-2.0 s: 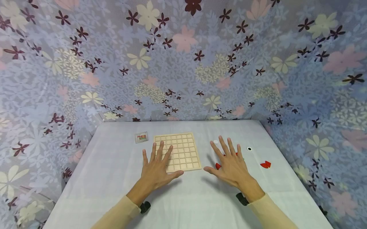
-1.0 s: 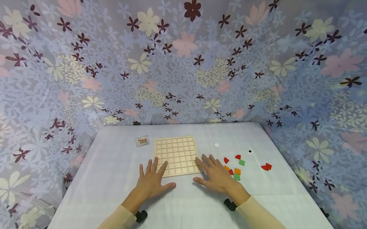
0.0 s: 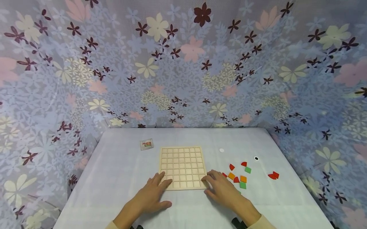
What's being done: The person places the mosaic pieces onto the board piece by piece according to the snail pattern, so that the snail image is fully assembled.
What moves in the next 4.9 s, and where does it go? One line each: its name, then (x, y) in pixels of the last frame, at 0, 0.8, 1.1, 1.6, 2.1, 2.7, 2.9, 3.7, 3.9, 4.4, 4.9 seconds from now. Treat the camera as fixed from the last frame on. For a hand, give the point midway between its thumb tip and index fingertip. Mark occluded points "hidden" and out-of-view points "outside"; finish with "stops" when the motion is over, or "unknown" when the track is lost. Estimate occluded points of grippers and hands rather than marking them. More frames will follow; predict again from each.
wooden grid board: (182, 167) (185, 175) stops
round white eye piece: (222, 150) (222, 150) (222, 150) (221, 151) (216, 153) (196, 154) (187, 158) (172, 162) stops
left hand: (177, 191) (178, 199) (176, 195) (171, 186) stops
right hand: (209, 185) (217, 174) (224, 152) (224, 152) (217, 152) (199, 155) (191, 159) (178, 164) (178, 162) (178, 162) (214, 154)

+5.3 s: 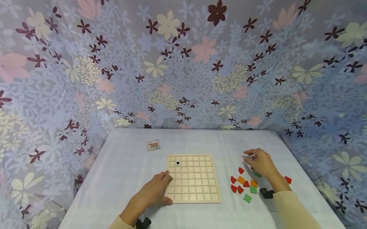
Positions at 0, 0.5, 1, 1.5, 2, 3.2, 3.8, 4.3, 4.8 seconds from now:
round white eye piece: (267, 161) (267, 161) (265, 161) (264, 162) (250, 158) (187, 163) (185, 163) stops
right hand: (247, 157) (266, 159) (267, 161) (266, 161) (251, 158) (190, 163) stops

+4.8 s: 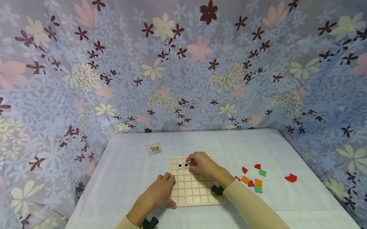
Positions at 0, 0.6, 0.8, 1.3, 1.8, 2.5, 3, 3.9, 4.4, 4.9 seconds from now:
red quarter-circle piece: (244, 170) (244, 170) (244, 170) (244, 170) (243, 169) (226, 163) (207, 165) (182, 170) stops
right hand: (193, 165) (220, 168) (232, 171) (246, 169) (244, 170) (228, 165) (210, 164) (186, 167) stops

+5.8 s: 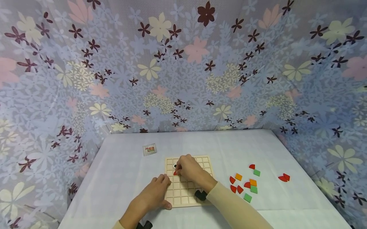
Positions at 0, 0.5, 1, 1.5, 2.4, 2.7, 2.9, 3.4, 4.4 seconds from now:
red quarter-circle piece: (233, 189) (233, 189) (233, 189) (233, 189) (233, 188) (232, 186) (230, 183) (223, 181) (186, 170)
right hand: (182, 172) (187, 173) (208, 173) (228, 176) (234, 190) (233, 187) (231, 185) (225, 181) (189, 167)

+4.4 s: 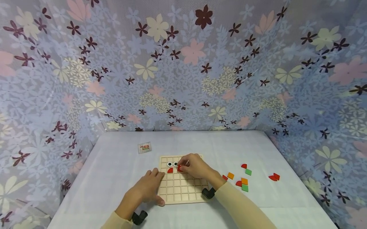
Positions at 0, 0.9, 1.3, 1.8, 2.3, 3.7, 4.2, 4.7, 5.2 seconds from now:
green square piece: (248, 172) (248, 172) (248, 172) (248, 172) (248, 172) (248, 172) (246, 173) (233, 171) (204, 171)
right hand: (184, 166) (180, 169) (180, 170) (183, 170) (197, 171) (251, 172) (250, 174) (236, 172) (208, 171)

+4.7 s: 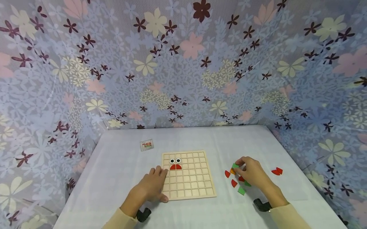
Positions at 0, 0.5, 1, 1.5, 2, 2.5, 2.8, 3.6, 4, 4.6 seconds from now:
green square piece: (235, 166) (206, 166) (185, 172) (180, 172) stops
right hand: (238, 167) (211, 166) (190, 171) (186, 172) (186, 173) (184, 173) (184, 173) (192, 175) (205, 174) (226, 171)

